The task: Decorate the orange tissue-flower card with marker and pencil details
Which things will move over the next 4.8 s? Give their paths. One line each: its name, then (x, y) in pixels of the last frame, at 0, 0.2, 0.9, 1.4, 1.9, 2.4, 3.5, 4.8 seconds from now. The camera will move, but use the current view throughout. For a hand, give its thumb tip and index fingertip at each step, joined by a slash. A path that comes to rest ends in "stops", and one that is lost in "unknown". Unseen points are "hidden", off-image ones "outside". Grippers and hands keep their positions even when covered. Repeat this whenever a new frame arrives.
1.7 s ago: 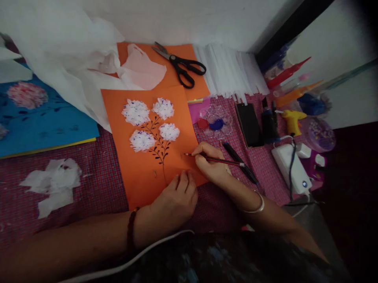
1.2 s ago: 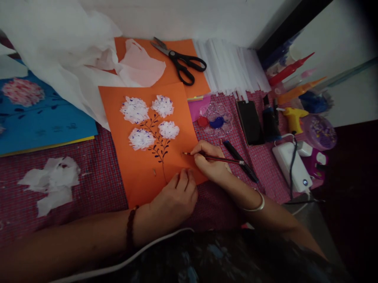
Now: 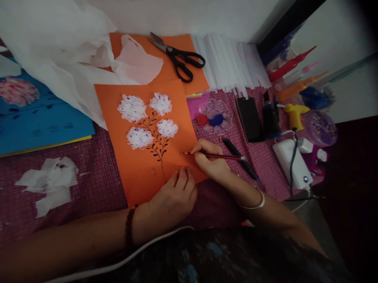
red and black pencil: (215, 156) (216, 155) (227, 143) (220, 162) (217, 165) (216, 166) (217, 165) (227, 170)
left hand: (194, 192)/(194, 177) (194, 193)/(193, 178) (192, 192)/(193, 179) (199, 213)/(195, 179) (199, 212)/(195, 179) (198, 211)/(195, 179) (198, 211)/(195, 179) (197, 209)/(199, 189)
right hand: (196, 152)/(193, 156) (196, 153)/(193, 156) (215, 131)/(203, 142) (197, 160)/(195, 162) (195, 163)/(193, 166) (196, 164)/(194, 168) (197, 163)/(196, 167) (203, 165)/(200, 165)

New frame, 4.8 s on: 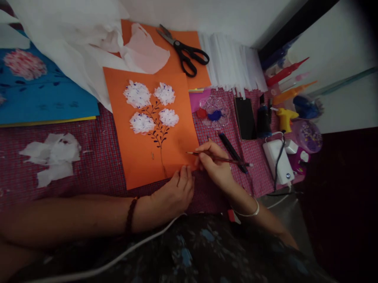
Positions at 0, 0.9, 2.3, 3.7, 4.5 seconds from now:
orange tissue-flower card: (154, 125) (154, 125) (154, 125) (156, 130) outside
red and black pencil: (220, 159) (210, 165) (213, 166) (208, 151) hidden
left hand: (190, 195)/(193, 177) (192, 198)/(194, 182) (192, 197)/(194, 181) (133, 111)/(138, 110) unknown
right hand: (200, 153)/(196, 154) (193, 160)/(189, 162) (196, 161)/(193, 165) (199, 149)/(193, 143) (176, 136)/(168, 132)

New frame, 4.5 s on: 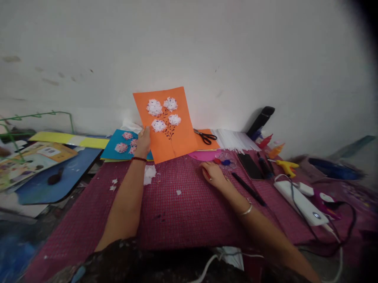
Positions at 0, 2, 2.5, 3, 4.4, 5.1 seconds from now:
orange tissue-flower card: (166, 124) (188, 140) stops
right hand: (204, 170)/(199, 168) (211, 163)/(209, 162) stops

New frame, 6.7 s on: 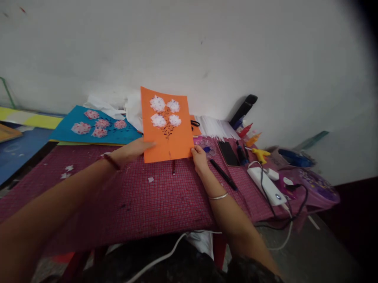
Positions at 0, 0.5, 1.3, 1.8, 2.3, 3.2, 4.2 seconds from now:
orange tissue-flower card: (167, 127) (150, 146) (149, 149) (149, 149) (149, 150) (138, 138) (146, 144)
stack of plain orange paper sheets: (195, 127) (195, 127) (195, 127) (178, 124) (178, 125) (175, 124) (175, 122)
left hand: (158, 144)/(162, 137) (141, 160)/(146, 160) (141, 161)/(146, 164) (141, 162)/(145, 164) (142, 162)/(147, 165) (134, 155)/(137, 156) (138, 158)/(141, 163)
right hand: (191, 149)/(189, 150) (204, 135)/(202, 129) (199, 133)/(195, 132) (197, 136)/(194, 131) (197, 136)/(194, 130) (195, 132)/(193, 133) (194, 135)/(189, 133)

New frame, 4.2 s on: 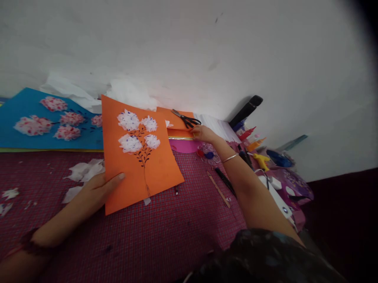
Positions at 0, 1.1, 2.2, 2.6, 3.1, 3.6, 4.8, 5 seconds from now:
orange tissue-flower card: (140, 153) (141, 153) (140, 149) (141, 154) (141, 154) (141, 154) (141, 150) (134, 146)
left hand: (129, 176)/(133, 177) (130, 176)/(133, 179) (128, 170)/(131, 171) (129, 174)/(132, 174) (132, 174)/(133, 174) (131, 173)/(132, 173) (129, 174)/(133, 172) (125, 170)/(128, 166)
right hand: (194, 137)/(189, 134) (195, 135)/(190, 134) (208, 125)/(204, 125) (197, 138)/(195, 135) (199, 138)/(194, 136) (199, 138)/(194, 136) (198, 125)/(193, 125) (195, 137)/(193, 138)

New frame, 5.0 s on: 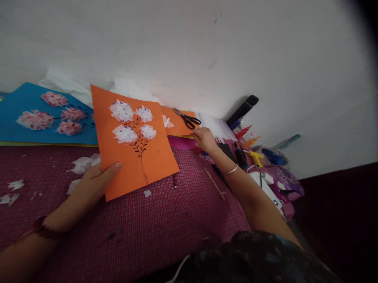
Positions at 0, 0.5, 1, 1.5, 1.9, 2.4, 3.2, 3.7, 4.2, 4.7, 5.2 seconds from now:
orange tissue-flower card: (135, 141) (134, 141) (138, 144) (155, 141) (154, 155) (155, 153) (155, 155) (157, 155) (140, 151) (148, 157) (153, 161)
black marker pen: (219, 172) (219, 172) (219, 172) (219, 172) (219, 172) (219, 172) (219, 172) (219, 172) (219, 172) (213, 165) (222, 164)
stack of plain orange paper sheets: (179, 123) (180, 127) (179, 128) (197, 135) stops
left hand: (127, 163)/(128, 161) (126, 163)/(128, 158) (127, 168)/(130, 164) (132, 173)/(136, 171) (127, 166)/(134, 167) (132, 169)/(137, 168) (132, 168)/(136, 171) (133, 172)/(131, 175) (128, 171)/(131, 166) (136, 174)/(136, 166) (137, 173)/(136, 166)
right hand: (193, 134)/(190, 135) (195, 148)/(193, 149) (193, 139)/(191, 141) unknown

